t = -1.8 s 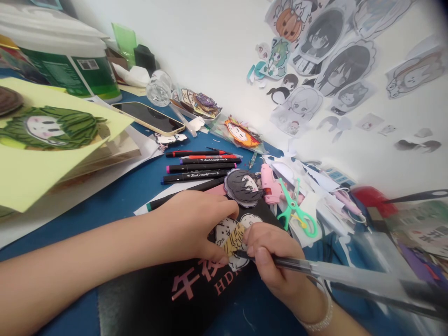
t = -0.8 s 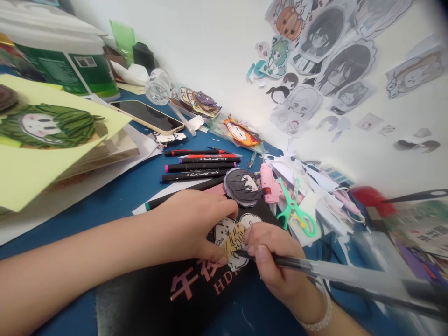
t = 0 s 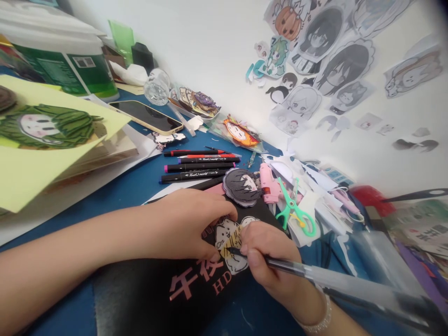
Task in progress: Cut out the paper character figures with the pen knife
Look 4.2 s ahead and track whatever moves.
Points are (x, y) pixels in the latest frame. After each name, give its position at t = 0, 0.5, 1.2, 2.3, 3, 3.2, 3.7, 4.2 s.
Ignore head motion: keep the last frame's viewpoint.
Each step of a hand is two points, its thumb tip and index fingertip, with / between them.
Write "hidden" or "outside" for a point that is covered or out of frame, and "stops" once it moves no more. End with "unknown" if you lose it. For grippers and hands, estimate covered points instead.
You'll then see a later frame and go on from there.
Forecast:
pen knife with clear barrel: (315, 273) (313, 274) (312, 271) (312, 268) (312, 267) (312, 267) (314, 268) (339, 253)
left hand: (209, 256)/(227, 229) (211, 252)/(226, 229) (212, 252)/(227, 228) (211, 252)/(226, 227) (214, 253)/(226, 228) (212, 253)/(226, 227) (212, 252)/(227, 227) (210, 245)/(228, 223)
right hand: (243, 246)/(247, 268) (242, 248)/(249, 270) (241, 251)/(249, 276) (245, 238)/(252, 263) (245, 242)/(251, 265) (245, 243)/(252, 266) (245, 245)/(251, 269) (283, 222)/(269, 233)

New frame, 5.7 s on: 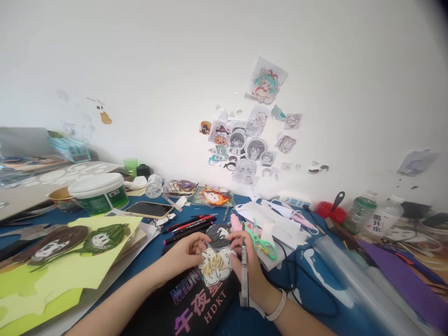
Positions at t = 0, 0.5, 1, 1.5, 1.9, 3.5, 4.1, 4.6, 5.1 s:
pen knife with clear barrel: (244, 273) (243, 271) (241, 270) (240, 270) (238, 268) (261, 286) (266, 297) (265, 288) (264, 281)
yellow and white paper character cutout: (216, 264) (193, 232) (185, 226) (186, 227) (186, 225) (194, 208) (194, 208) (194, 208) (198, 207)
left hand: (211, 250)/(211, 245) (187, 218)/(187, 214) (168, 206)/(170, 205) (178, 209)/(181, 209) (178, 208)/(180, 208) unknown
right hand: (231, 255)/(229, 241) (230, 252)/(230, 240) (229, 255)/(229, 241) (229, 256)/(227, 242) (229, 257)/(225, 243) (242, 267)/(245, 260) (247, 267)/(249, 264) unknown

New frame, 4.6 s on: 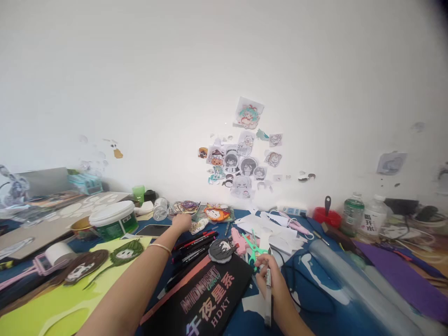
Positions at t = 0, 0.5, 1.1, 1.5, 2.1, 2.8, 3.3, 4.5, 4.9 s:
pen knife with clear barrel: (269, 296) (268, 290) (270, 291) (273, 290) (277, 288) (286, 288) (288, 285) (273, 299) (260, 277)
yellow and white paper character cutout: (199, 225) (203, 224) (187, 222) (101, 284) (97, 290) stops
black-haired paper character cutout: (221, 250) (221, 250) (221, 250) (221, 250) (221, 250) (221, 250) (221, 250) (220, 270) (223, 287)
left hand: (201, 213)/(198, 210) (198, 218)/(196, 215) (185, 210)/(184, 209) (117, 251)/(119, 250) (207, 302)/(206, 292) (223, 304)/(224, 282) (223, 303)/(224, 282) (221, 278)/(227, 252) (214, 318)/(228, 253)

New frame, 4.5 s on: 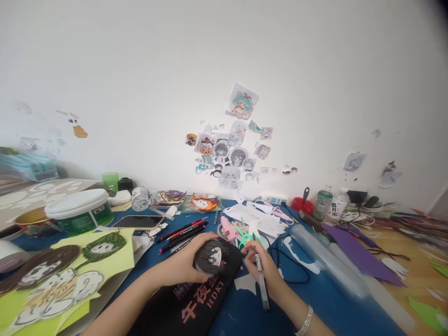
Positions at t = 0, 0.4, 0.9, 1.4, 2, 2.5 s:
pen knife with clear barrel: (260, 277) (251, 259) (268, 250) (256, 226) (265, 236) (272, 244)
black-haired paper character cutout: (211, 257) (216, 272) (230, 236) (223, 207) (238, 211) (243, 230)
black book with pink lettering: (194, 296) (194, 296) (194, 296) (196, 278) (205, 280) (198, 278)
left hand: (213, 264)/(218, 239) (208, 301)/(220, 240) (208, 256)/(211, 243) (267, 279)/(270, 276) (204, 245)/(201, 239) (213, 296)/(213, 266)
right hand: (246, 261)/(241, 252) (227, 254)/(224, 246) (240, 233)/(240, 229) (231, 208)/(235, 204) (246, 211)/(249, 208) (250, 228)/(254, 225)

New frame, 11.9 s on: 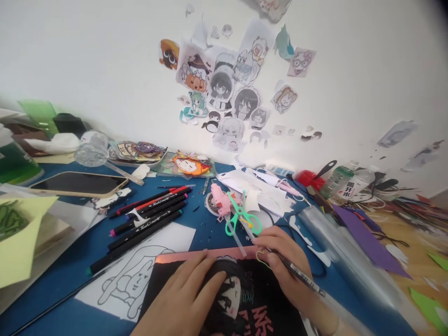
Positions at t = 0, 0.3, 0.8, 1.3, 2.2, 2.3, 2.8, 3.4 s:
pen knife with clear barrel: (305, 278) (305, 281) (305, 275) (309, 264) (258, 330) (258, 329) (264, 319) (298, 295)
black-haired paper character cutout: (227, 291) (226, 291) (226, 290) (227, 289) (225, 269) (225, 270) (223, 272) (223, 288)
right hand: (269, 248)/(253, 247) (258, 262)/(252, 264) (255, 257)/(257, 267) (271, 235)/(264, 240) (232, 279)/(225, 292) (231, 277)/(225, 292) (243, 263)/(235, 279) (247, 278)/(253, 288)

